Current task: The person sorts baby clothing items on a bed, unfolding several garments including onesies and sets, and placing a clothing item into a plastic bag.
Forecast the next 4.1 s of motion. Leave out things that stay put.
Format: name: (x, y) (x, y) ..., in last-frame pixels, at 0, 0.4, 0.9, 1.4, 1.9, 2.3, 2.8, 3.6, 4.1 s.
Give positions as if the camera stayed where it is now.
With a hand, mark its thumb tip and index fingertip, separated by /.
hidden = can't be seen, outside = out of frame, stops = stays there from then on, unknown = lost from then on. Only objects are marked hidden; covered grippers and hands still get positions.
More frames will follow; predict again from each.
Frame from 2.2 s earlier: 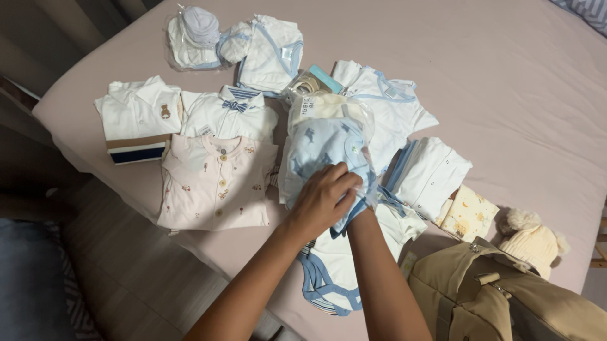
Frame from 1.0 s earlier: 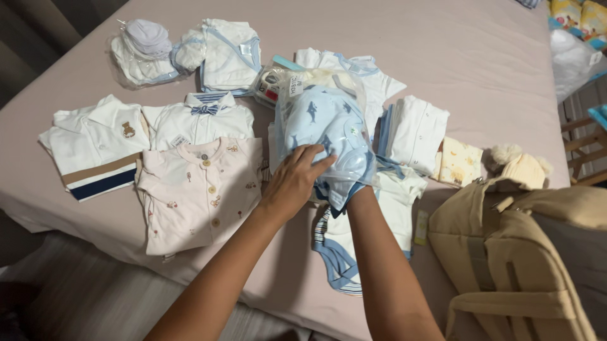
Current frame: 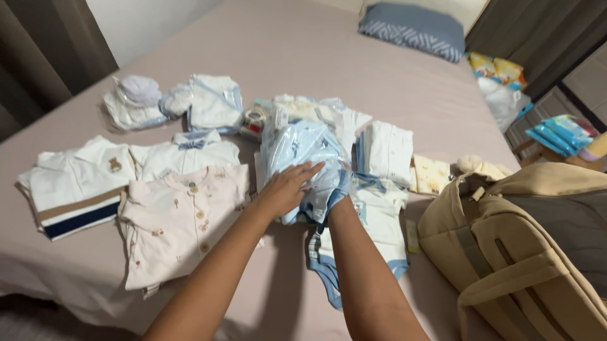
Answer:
clear plastic bag with size label: (305, 152) (308, 148) (312, 148) (317, 143) (315, 148) (311, 143) stops
light blue shark-print onesies: (308, 166) (311, 164) (315, 167) (326, 156) (322, 165) (323, 174) (321, 166) (320, 155) (310, 146)
left hand: (304, 190)/(322, 164) (296, 185)/(325, 164) (311, 186)/(332, 163) (328, 152)/(338, 130) (330, 149)/(340, 128) (323, 156)/(332, 136) (315, 220)/(337, 152) (339, 205)/(341, 157) (349, 176)/(353, 171)

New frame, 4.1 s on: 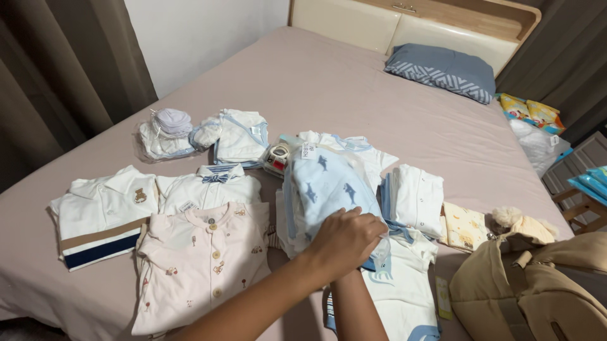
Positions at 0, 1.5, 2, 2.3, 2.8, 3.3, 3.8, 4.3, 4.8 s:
clear plastic bag with size label: (332, 197) (332, 205) (332, 206) (329, 206) (330, 208) (329, 211) (327, 214) (327, 226) (332, 230)
light blue shark-print onesies: (334, 201) (332, 206) (334, 207) (331, 208) (328, 208) (327, 207) (324, 206) (327, 223) (332, 227)
left hand: (375, 237)/(381, 232) (303, 193)/(296, 187) (333, 184)/(334, 165) (337, 188)/(336, 165) (344, 267)/(366, 244) (341, 267)/(367, 243) (307, 277)/(341, 248) (320, 248)/(295, 206) (310, 240)/(303, 231)

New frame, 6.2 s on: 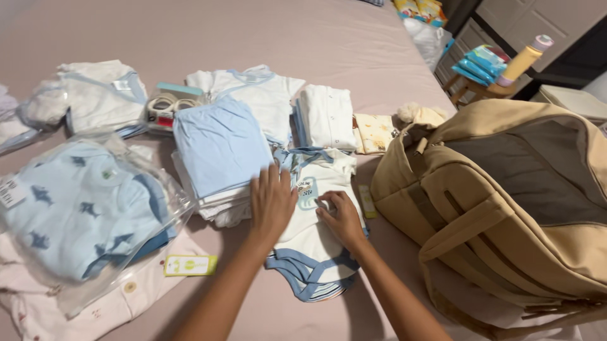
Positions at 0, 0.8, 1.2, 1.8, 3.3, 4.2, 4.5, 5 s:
stack of dinosaur and striped onesies: (313, 223) (312, 211) (325, 112) (323, 9) (310, 96) outside outside outside
left hand: (296, 189)/(285, 171) (297, 150)/(300, 138) (290, 59)/(299, 47) outside outside outside outside outside
right hand: (319, 211)/(321, 199) (326, 153)/(325, 139) (376, 72)/(374, 58) outside outside outside outside outside

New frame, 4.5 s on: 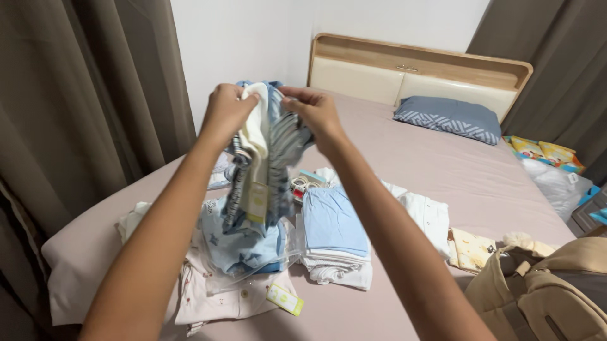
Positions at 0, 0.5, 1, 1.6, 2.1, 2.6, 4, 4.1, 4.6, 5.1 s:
stack of dinosaur and striped onesies: (261, 152) (265, 146) (271, 149) (265, 152) (272, 152) (272, 157) (240, 249) (240, 254) (248, 241) (244, 250)
left hand: (258, 95)/(252, 108) (247, 101)/(251, 103) (281, 113)/(275, 105) (247, 116)/(253, 104) (262, 91)/(272, 103) (277, 94)/(278, 110) (199, 256)/(205, 241) (203, 254)/(205, 242) (233, 250)/(224, 224) (210, 269)/(224, 245)
right hand: (284, 102)/(279, 93) (300, 100)/(290, 91) (289, 106)/(282, 96) (309, 109)/(299, 103) (285, 113)/(288, 111) (285, 105)/(285, 113) (296, 231)/(282, 222) (290, 230)/(279, 220) (265, 209)/(264, 189) (236, 244)/(237, 221)

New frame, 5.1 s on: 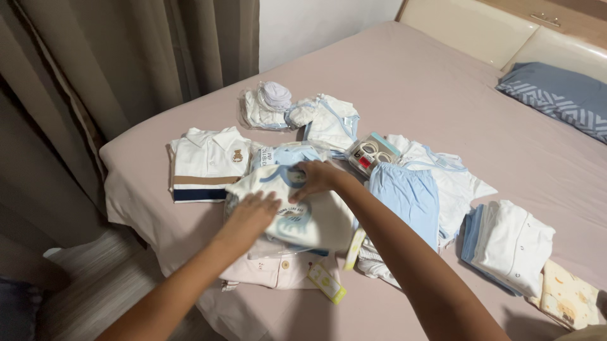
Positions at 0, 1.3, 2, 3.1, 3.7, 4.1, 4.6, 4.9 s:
clear plastic bag with size label: (289, 156) (302, 202) (294, 195) (294, 182) (297, 184) (297, 180) (296, 186) (295, 186)
light blue shark-print onesies: (296, 157) (296, 157) (296, 194) (295, 177) stops
stack of dinosaur and striped onesies: (299, 210) (412, 229) (383, 240) (327, 271) (319, 280) (335, 266) (309, 266) (312, 258)
left hand: (259, 220)/(279, 198) (302, 254)/(308, 227) (310, 184)/(315, 191) (322, 194)/(319, 193) (325, 206)/(321, 201) (326, 200)/(322, 197) (323, 203)/(329, 190) (326, 206)/(328, 189)
right hand: (293, 203)/(296, 174) (429, 216)/(421, 207) (406, 248)/(395, 213) (340, 270)/(332, 258) (320, 259)/(316, 264) (359, 224)/(332, 215) (329, 227)/(316, 222) (334, 218)/(318, 210)

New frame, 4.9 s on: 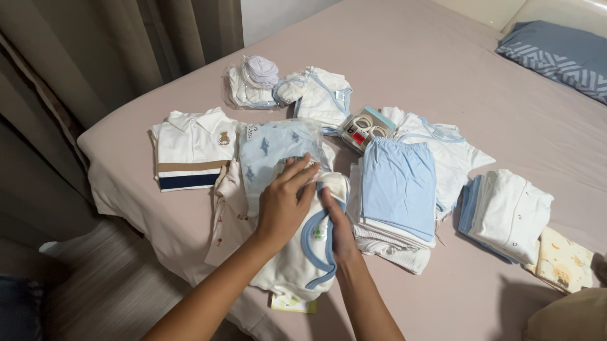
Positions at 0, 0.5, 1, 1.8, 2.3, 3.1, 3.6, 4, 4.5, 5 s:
clear plastic bag with size label: (283, 163) (286, 169) (300, 165) (299, 170) (301, 176) (289, 167) (289, 167) (291, 175) stops
light blue shark-print onesies: (275, 153) (275, 153) (260, 145) (258, 143) (257, 147) hidden hidden hidden hidden hidden
stack of dinosaur and striped onesies: (303, 237) (298, 209) (307, 185) (309, 185) (312, 189) (293, 171) (294, 169) (296, 174) stops
left hand: (315, 183)/(317, 165) (320, 201)/(327, 179) (275, 202)/(283, 173) (309, 204)/(300, 164) (307, 201)/(310, 174) (318, 200)/(325, 179) (322, 205)/(329, 186) (282, 154)/(286, 144) (271, 156)/(268, 135) (324, 234)/(328, 183)
right hand: (325, 196)/(308, 187) (317, 169)/(313, 155) (329, 147)/(299, 140) (344, 178)/(318, 170) (357, 221)/(342, 201) (320, 163)/(298, 153) (311, 157)/(289, 148) (308, 151)/(285, 143) (332, 170)/(311, 164) (334, 223)/(327, 215)

